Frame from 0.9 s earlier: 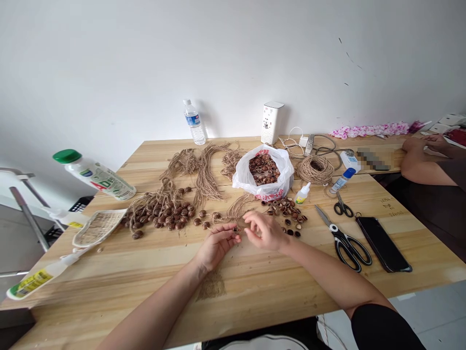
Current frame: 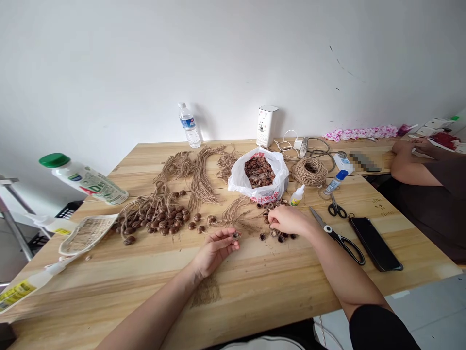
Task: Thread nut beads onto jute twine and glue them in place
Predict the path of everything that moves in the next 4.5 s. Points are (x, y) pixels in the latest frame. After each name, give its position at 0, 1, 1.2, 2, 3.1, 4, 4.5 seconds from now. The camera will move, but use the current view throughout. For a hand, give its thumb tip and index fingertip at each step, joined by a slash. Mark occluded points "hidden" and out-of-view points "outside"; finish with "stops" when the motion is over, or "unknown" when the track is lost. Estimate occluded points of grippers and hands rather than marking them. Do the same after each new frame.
brown nut shell half: hidden (255, 226) (257, 220) (241, 232) (241, 232) (238, 234) (237, 235)
right hand: (275, 224)/(273, 225) (257, 228)/(252, 228) (258, 224)/(254, 221) (244, 235)/(244, 231) (241, 238)/(239, 234) (236, 239)/(238, 236) (236, 238)/(238, 237)

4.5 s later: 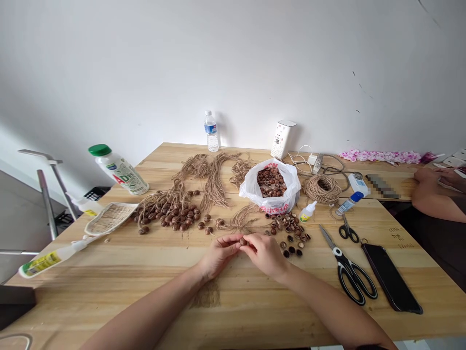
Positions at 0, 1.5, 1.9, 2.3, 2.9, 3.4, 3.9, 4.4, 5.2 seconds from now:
right hand: (242, 246)/(243, 245) (240, 249)/(238, 239) (241, 248)/(238, 240) (236, 251)/(235, 239) (240, 240)/(237, 245) stops

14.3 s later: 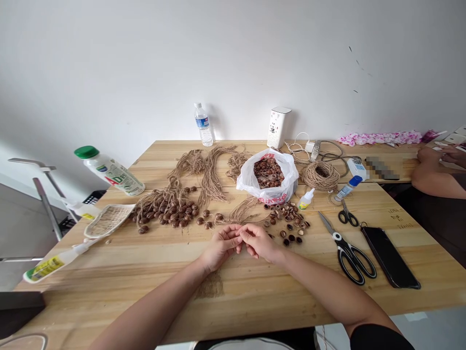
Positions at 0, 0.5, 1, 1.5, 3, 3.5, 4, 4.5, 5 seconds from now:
small glue bottle with yellow label: (306, 199) (306, 199) (306, 199) (306, 199) (306, 199) (306, 199) (306, 199) (307, 198) (283, 208)
brown nut shell half: hidden hidden hidden hidden hidden (260, 227) (246, 243) (243, 239) (243, 238)
left hand: (243, 239)/(244, 229) (244, 239)/(243, 230) (245, 239)/(243, 231) (241, 233)/(243, 228) (234, 238)/(236, 235) (240, 238)/(250, 242) (242, 245)/(249, 241) (240, 243)/(246, 233) (241, 240)/(246, 233)
right hand: (238, 231)/(239, 236) (238, 232)/(239, 238) (238, 233)/(238, 238) (242, 226)/(237, 234) (270, 223)/(268, 220) (263, 230)/(259, 225) (253, 243)/(249, 234) (298, 203)/(304, 198) (280, 219)/(279, 197)

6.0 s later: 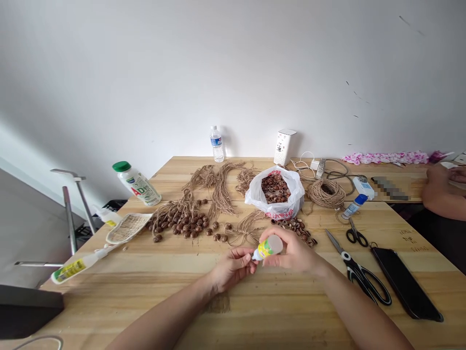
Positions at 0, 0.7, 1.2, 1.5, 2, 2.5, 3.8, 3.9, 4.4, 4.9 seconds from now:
small glue bottle with yellow label: (267, 248) (268, 235) stops
left hand: (251, 257)/(256, 254) (250, 256)/(255, 251) (250, 255)/(255, 252) (250, 255)/(255, 252) (250, 255)/(255, 252) (251, 255)/(255, 252) (250, 256)/(255, 250) (250, 256)/(255, 250) (251, 257)/(254, 249) (249, 255)/(252, 245)
right hand: (264, 263)/(263, 243) (265, 235)/(264, 231) (267, 231)/(265, 227) (266, 232)/(264, 228) (266, 233)/(265, 230) (265, 233)/(264, 232) (265, 235)/(265, 231) stops

